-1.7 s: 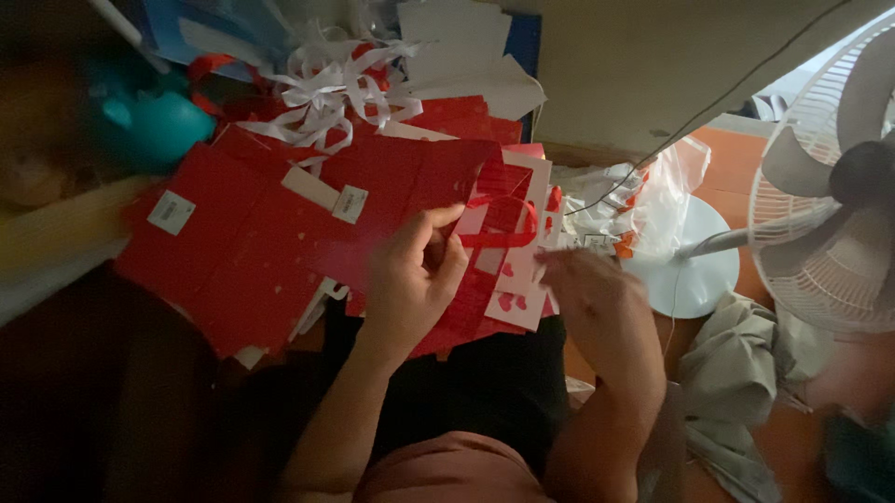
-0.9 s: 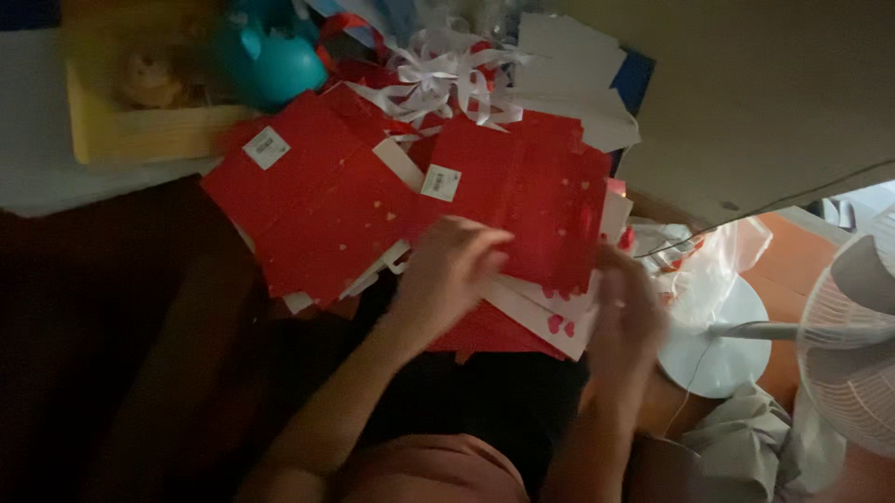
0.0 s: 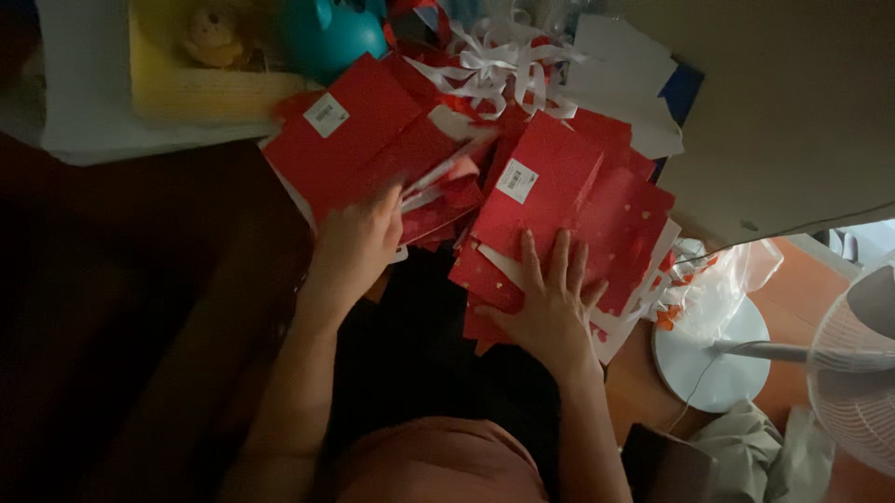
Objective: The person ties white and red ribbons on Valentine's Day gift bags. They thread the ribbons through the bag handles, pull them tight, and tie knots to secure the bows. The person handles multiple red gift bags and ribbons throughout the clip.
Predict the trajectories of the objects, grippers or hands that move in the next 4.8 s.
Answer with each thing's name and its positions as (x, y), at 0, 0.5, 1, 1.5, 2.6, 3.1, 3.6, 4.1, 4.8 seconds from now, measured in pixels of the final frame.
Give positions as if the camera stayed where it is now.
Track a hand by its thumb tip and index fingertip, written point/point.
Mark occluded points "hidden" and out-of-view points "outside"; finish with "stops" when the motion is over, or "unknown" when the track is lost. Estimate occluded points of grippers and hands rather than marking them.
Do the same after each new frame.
red gift bag with gold hearts: (566, 224) (669, 221) stops
red gift bag with gold hearts: (361, 147) (403, 154) (408, 160) (413, 159) (482, 186) (506, 199) (495, 200) (495, 200) (481, 202)
red ribbon: hidden hidden hidden hidden (676, 318) (578, 263) (578, 273) (562, 278) (660, 367)
left hand: (398, 211)/(393, 191) (473, 244)/(464, 188) (484, 233)/(463, 206) (492, 224)/(472, 200) (539, 231)/(533, 230) (564, 290)/(569, 266) (555, 294)/(561, 274) (558, 283)/(560, 276) (549, 283)/(549, 233)
right hand: (475, 313)/(530, 233) (515, 278)/(547, 235) (482, 95)/(486, 101) (475, 87)/(475, 85) (795, 365)/(749, 325) (638, 301)/(614, 210) (604, 314)/(620, 238) (563, 289)/(556, 276) (701, 387)/(708, 381)

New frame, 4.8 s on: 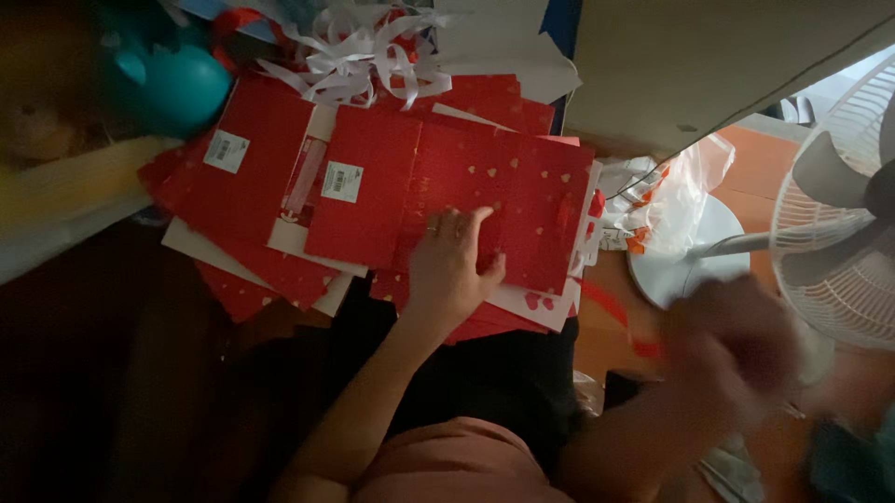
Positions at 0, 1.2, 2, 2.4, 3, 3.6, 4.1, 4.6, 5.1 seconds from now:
red ribbon: (615, 316) (480, 236) (466, 225) (437, 215) (468, 229) (411, 208) (350, 231) (407, 245) (446, 229)
left hand: (502, 255)/(485, 206) (468, 237)/(469, 225) (471, 234)/(471, 211) (388, 193)/(395, 185) (462, 231)/(461, 224) (343, 188)/(342, 174) (245, 174)/(211, 141) (390, 160)/(397, 152) (466, 192)/(469, 182)
right hand: (657, 325)/(662, 317) (493, 240)/(495, 228) (492, 242)/(491, 229) (494, 242)/(492, 225) (487, 228)/(496, 221) (491, 229)/(496, 226) (494, 229)/(498, 224) (494, 231)/(498, 213) (492, 232)/(498, 194)

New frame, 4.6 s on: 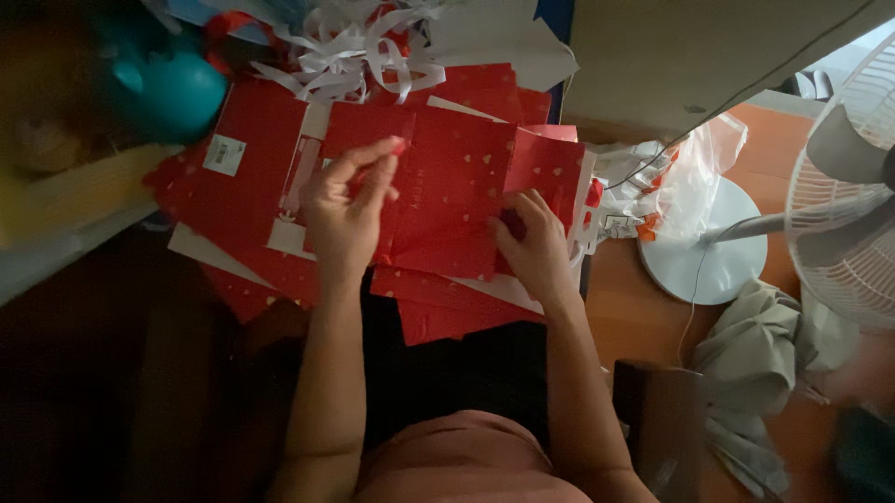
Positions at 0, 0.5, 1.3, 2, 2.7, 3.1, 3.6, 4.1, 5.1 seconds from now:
red ribbon: (408, 240) (449, 223) (460, 217) (461, 222) (465, 225) (467, 231) (429, 275) (424, 272) (449, 226)
left hand: (388, 156)/(394, 148) (466, 185)/(469, 175) (468, 181)/(465, 177) (469, 174)/(463, 171) (474, 174)/(464, 184) (486, 184)/(479, 179) (469, 180)/(461, 184) (467, 187)/(462, 191) (447, 185)/(457, 191)
right hand: (497, 223)/(501, 205) (495, 224)/(499, 186) (495, 224)/(501, 186) (494, 224)/(499, 184) (496, 225)/(498, 187) (494, 226)/(492, 199) (490, 220)/(489, 192) (481, 194)/(482, 183) (528, 182)/(526, 177)

